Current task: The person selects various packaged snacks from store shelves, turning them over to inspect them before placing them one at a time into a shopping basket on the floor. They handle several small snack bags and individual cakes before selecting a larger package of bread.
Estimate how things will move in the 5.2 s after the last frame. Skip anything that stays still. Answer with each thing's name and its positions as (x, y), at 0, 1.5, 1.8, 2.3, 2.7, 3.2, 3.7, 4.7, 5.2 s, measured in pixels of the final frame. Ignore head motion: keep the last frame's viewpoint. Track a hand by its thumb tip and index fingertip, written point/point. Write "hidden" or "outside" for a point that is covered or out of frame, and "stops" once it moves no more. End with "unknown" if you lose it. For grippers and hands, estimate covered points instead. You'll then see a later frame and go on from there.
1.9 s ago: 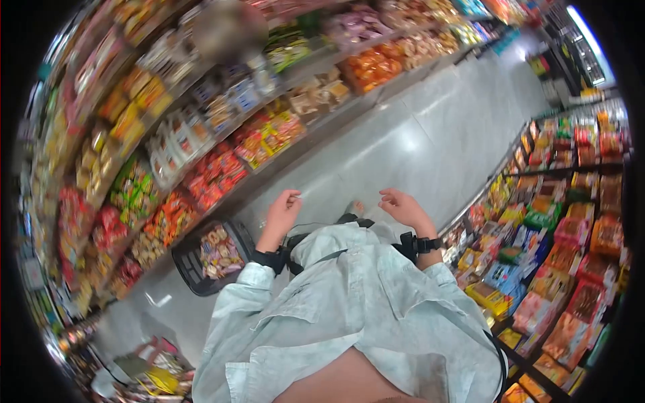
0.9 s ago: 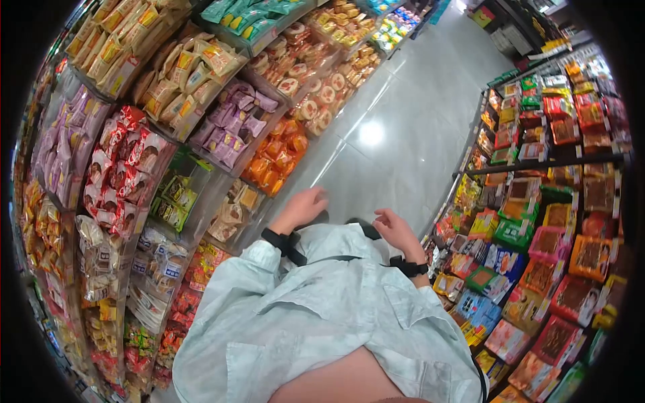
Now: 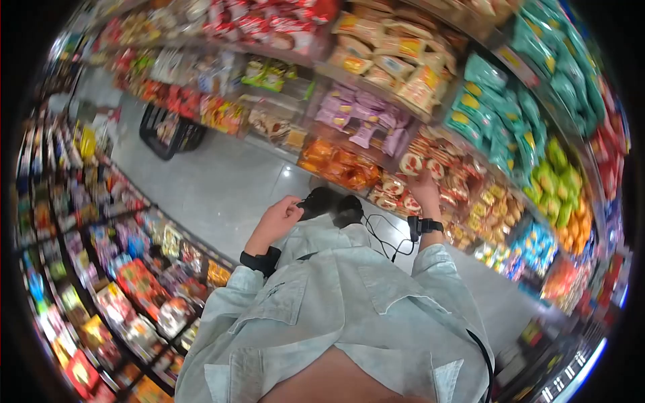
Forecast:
round rice cake in red and clear wrapper: hidden (175, 218) (142, 175) (127, 135) hidden hidden hidden hidden hidden
left hand: (301, 210)/(298, 201) (182, 232)/(177, 219) (146, 187)/(142, 180) (124, 143)/(126, 141) (120, 123)/(124, 120) (139, 111)/(146, 107) (169, 176)/(178, 170) (310, 165)/(319, 161) (293, 144)/(294, 138)
right hand: (408, 176)/(419, 173) (175, 219)/(177, 214) (143, 175)/(144, 168) (125, 134)/(127, 128) (121, 120)/(124, 117) (135, 143)/(140, 139) (170, 194)/(178, 189) (304, 227)/(313, 226) (410, 169)/(420, 160)

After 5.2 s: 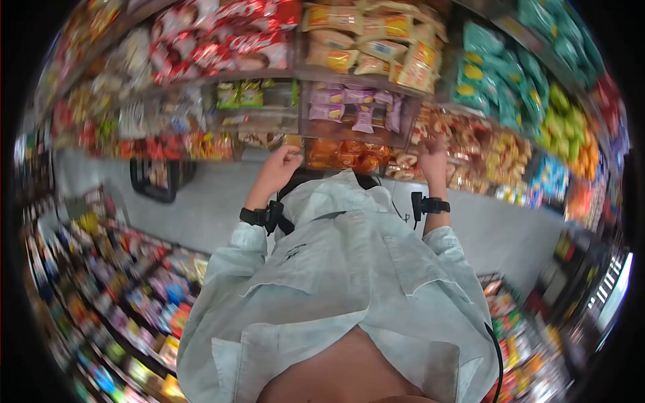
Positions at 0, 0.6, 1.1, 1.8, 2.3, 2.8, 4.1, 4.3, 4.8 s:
round rice cake in red and clear wrapper: hidden hidden (263, 189) (160, 232) (130, 208) (116, 205) hidden hidden hidden
left hand: (300, 159)/(298, 150) (304, 212)/(298, 203) (243, 251)/(241, 242) (165, 239)/(167, 236) (134, 214)/(136, 213) (116, 205)/(118, 203) (219, 225)/(224, 216) (257, 215)/(263, 206) (340, 186)/(343, 176)
right hand: (421, 144)/(428, 131) (431, 134)/(432, 130) (271, 190)/(273, 184) (152, 233)/(148, 227) (125, 209)/(122, 203) (115, 202)/(116, 196) (229, 257)/(234, 249) (266, 255)/(273, 248) (374, 226)/(380, 218)

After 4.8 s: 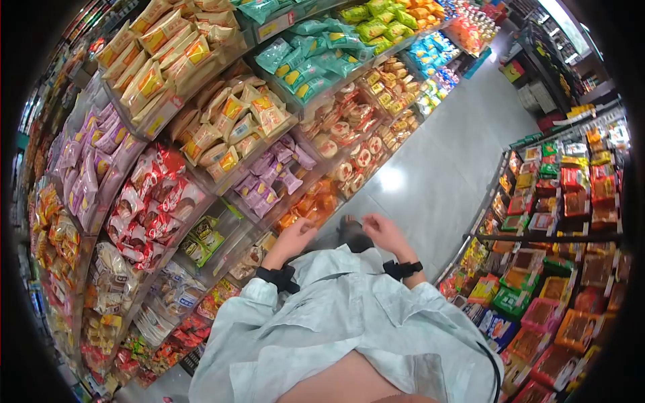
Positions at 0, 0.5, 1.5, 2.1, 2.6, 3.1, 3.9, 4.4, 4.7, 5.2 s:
round rice cake in red and clear wrapper: hidden hidden (325, 345) (285, 386) (223, 393) hidden hidden hidden hidden hidden
left hand: (315, 231)/(311, 224) (332, 226)/(324, 226) (336, 352)/(320, 347) (292, 382)/(286, 381) (229, 395)/(229, 393) outside (202, 382)/(201, 376) (250, 375)/(248, 367) (275, 366)/(273, 355) (286, 303)/(285, 291)
right hand: (364, 228)/(363, 220) (366, 122)/(364, 111) (322, 341)/(327, 338) (280, 391)/(277, 388) (218, 393)/(215, 390) outside/(184, 399) (218, 396)/(216, 389) (278, 383)/(275, 374) (304, 376)/(303, 367) (334, 326)/(337, 316)

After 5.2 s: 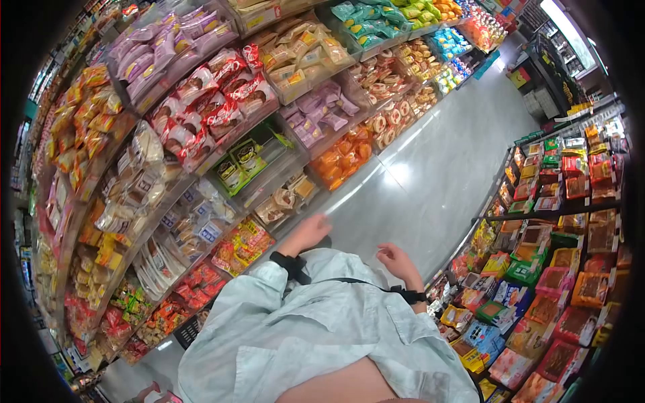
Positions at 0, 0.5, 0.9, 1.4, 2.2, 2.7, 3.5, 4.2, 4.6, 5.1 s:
small beige and orange snack bag: (278, 58) (278, 58) (278, 58) (283, 54) (372, 240) (399, 276) (314, 354) (207, 378) hidden hidden
left hand: (330, 227)/(327, 218) (307, 180)/(304, 176) (314, 78)/(303, 70) (286, 63)/(275, 51) (382, 245)/(364, 238) (412, 279)/(392, 279) (312, 363)/(303, 360) (213, 387)/(215, 387) (202, 370)/(202, 366) (211, 366)/(209, 360)
right hand: (378, 255)/(379, 247) (363, 174)/(361, 171) (363, 113)/(358, 111) (384, 121)/(379, 119) (394, 236)/(375, 221) (399, 265)/(393, 264) (311, 352)/(312, 341) (200, 370)/(192, 366) (187, 360)/(185, 356) (223, 367)/(222, 360)

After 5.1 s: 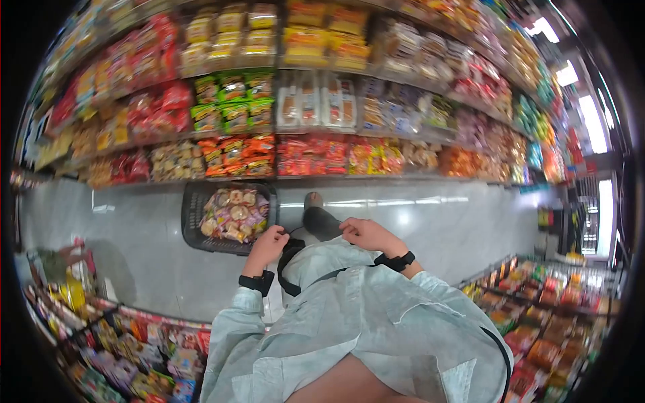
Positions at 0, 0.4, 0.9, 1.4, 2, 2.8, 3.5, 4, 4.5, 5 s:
clear bread package with dark label: (401, 45) (401, 45) (401, 45) (401, 45) (400, 46) (428, 181) (419, 223) (354, 251) (279, 246) hidden
left hand: (288, 236)/(282, 229) (333, 236)/(327, 227) (402, 239)/(395, 229) (423, 219)/(417, 212) (415, 56)/(394, 30) (444, 189)/(426, 175) (436, 233)/(409, 229) (357, 274)/(340, 271) (292, 269)/(269, 269) (305, 235)/(294, 225)
right hand: (346, 235)/(343, 229) (372, 250)/(370, 241) (427, 242)/(423, 235) (439, 238)/(435, 233) (450, 206)/(447, 202) (459, 194)/(451, 185) (437, 230)/(426, 216) (374, 256)/(362, 236) (294, 240)/(277, 217) (304, 211)/(297, 201)

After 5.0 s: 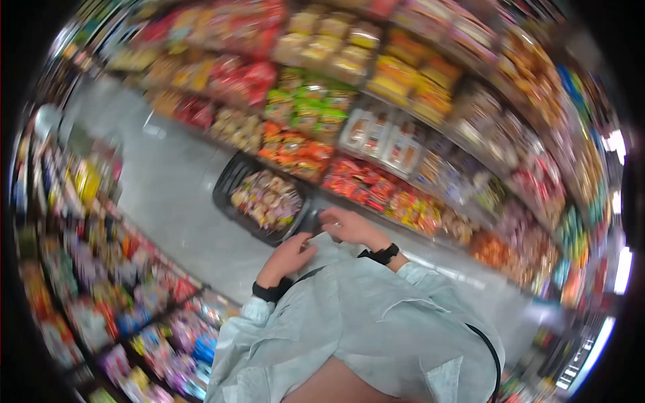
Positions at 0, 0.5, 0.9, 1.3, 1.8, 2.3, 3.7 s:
left hand: (316, 250)/(311, 236) (333, 281)/(335, 267) (336, 293)/(334, 286) (382, 307)/(378, 301) (437, 300)/(430, 294) (477, 277)/(474, 272) (551, 207)/(556, 197)
right hand: (325, 229)/(324, 217) (373, 303)/(376, 294) (400, 325)/(403, 318) (432, 344)/(433, 339) (453, 344)/(453, 340) (490, 326)/(488, 324) (528, 279)/(526, 275)

